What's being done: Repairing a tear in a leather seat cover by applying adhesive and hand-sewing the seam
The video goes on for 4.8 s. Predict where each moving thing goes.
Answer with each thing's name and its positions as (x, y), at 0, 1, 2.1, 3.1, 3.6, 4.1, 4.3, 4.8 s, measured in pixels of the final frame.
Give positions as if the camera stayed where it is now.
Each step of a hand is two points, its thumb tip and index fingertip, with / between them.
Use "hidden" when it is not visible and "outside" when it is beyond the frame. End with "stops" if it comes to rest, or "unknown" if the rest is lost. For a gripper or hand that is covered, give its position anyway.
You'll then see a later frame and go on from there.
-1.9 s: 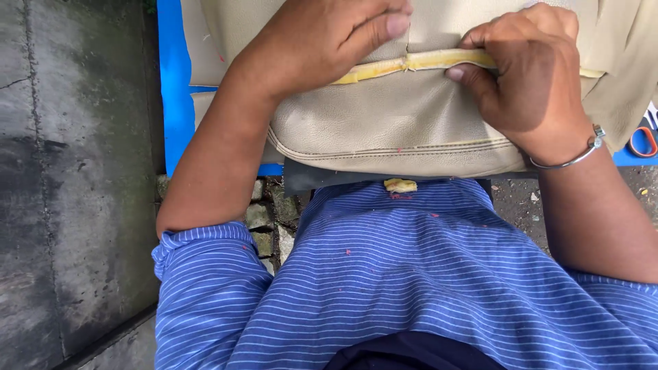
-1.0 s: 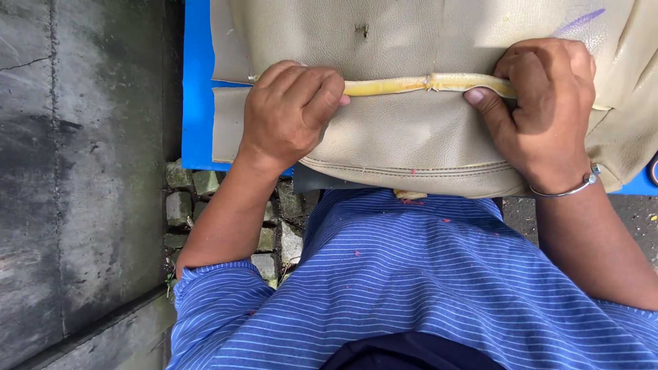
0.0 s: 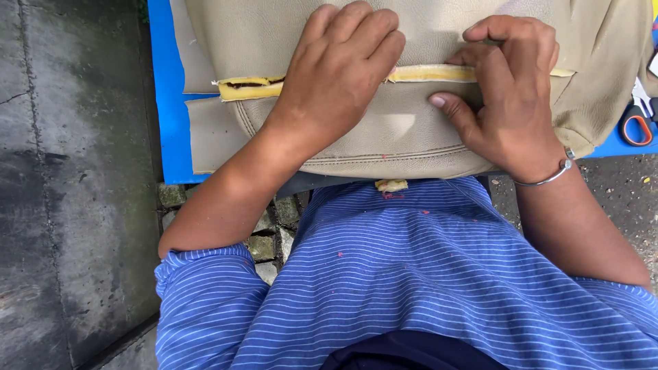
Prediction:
beige leather seat cover: (396, 77) (403, 83) (394, 69) (393, 61) (385, 65) (389, 65) (387, 64) (369, 49)
left hand: (395, 48)/(388, 49) (444, 58)/(431, 64) (435, 77)/(396, 53) (431, 76)/(437, 57) (423, 80)/(428, 62) (426, 81)/(434, 62) (425, 79)/(431, 61) (397, 63)/(403, 45)
right hand: (432, 92)/(459, 61) (470, 90)/(482, 67) (490, 66)/(469, 60) outside unknown

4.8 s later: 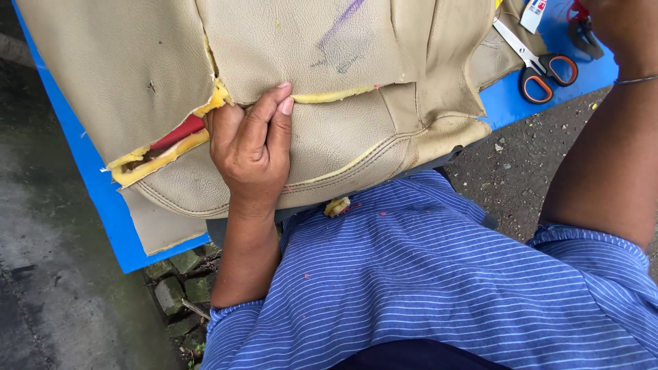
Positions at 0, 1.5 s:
left hand: (285, 101)/(282, 84) (302, 105)/(301, 92)
right hand: (569, 9)/(570, 5) (492, 42)/outside

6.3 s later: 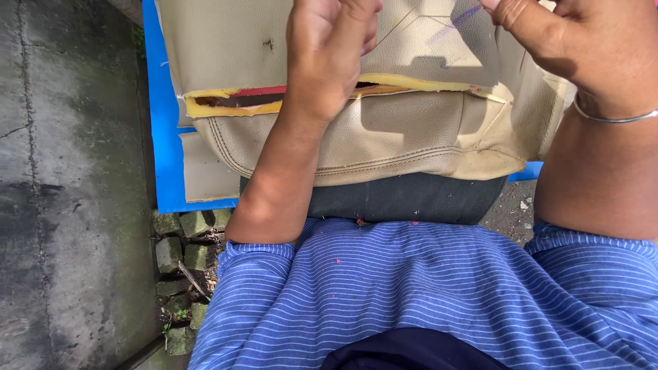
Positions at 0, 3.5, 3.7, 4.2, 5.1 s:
beige leather seat cover: (360, 84) (373, 87) (365, 91) (363, 97) (385, 80)
left hand: outside (449, 70)/(444, 69) (441, 59)/(439, 69) (454, 52)/(430, 56) (491, 66)/(479, 61)

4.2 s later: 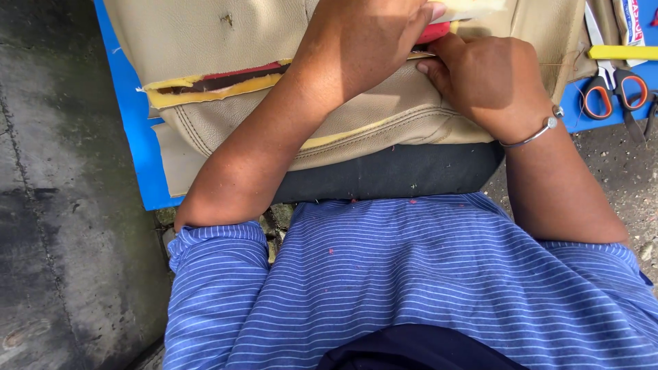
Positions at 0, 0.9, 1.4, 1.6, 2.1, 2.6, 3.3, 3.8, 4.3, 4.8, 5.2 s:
beige leather seat cover: (339, 70) (359, 48) (366, 47) (362, 61) (358, 62) (355, 57) stops
sewing needle with thread: hidden (528, 19) (498, 32) (501, 33) (489, 23) (548, 43) (519, 39) (520, 20) (517, 27) (519, 31) (517, 20)
left hand: (435, 6)/(408, 15) (477, 20)/(463, 15) outside unknown
right hand: (426, 64)/(440, 44) (486, 22)/outside (488, 28)/(489, 26) (492, 27)/(495, 28) (492, 16)/(498, 23) (546, 48)/(547, 46) (574, 36)/(546, 27) (571, 7)/(545, 1) (555, 7)/(538, 13) (563, 24)/(544, 13) (560, 9)/(541, 2)

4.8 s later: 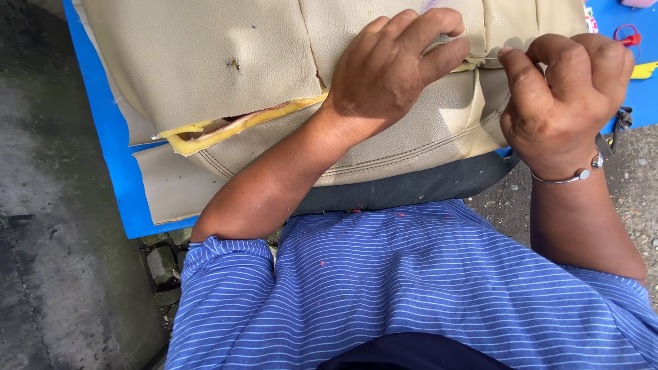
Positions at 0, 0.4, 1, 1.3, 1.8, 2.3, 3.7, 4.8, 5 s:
left hand: (446, 43)/(463, 36) (451, 41)/(460, 33) (446, 44)/(457, 35) (446, 41)/(455, 34) (444, 44)/(451, 37) (442, 60)/(449, 41) (451, 63)/(460, 54) (454, 78)/(455, 50) (442, 82)/(448, 57)
right hand: (526, 52)/(508, 41) (522, 38)/(505, 31) (518, 36)/(500, 32) (499, 31)/(481, 44) (478, 45)/(465, 57) (506, 27)/(492, 47) (529, 40)/(503, 49) (471, 47)/(469, 51) (470, 48)/(469, 54)

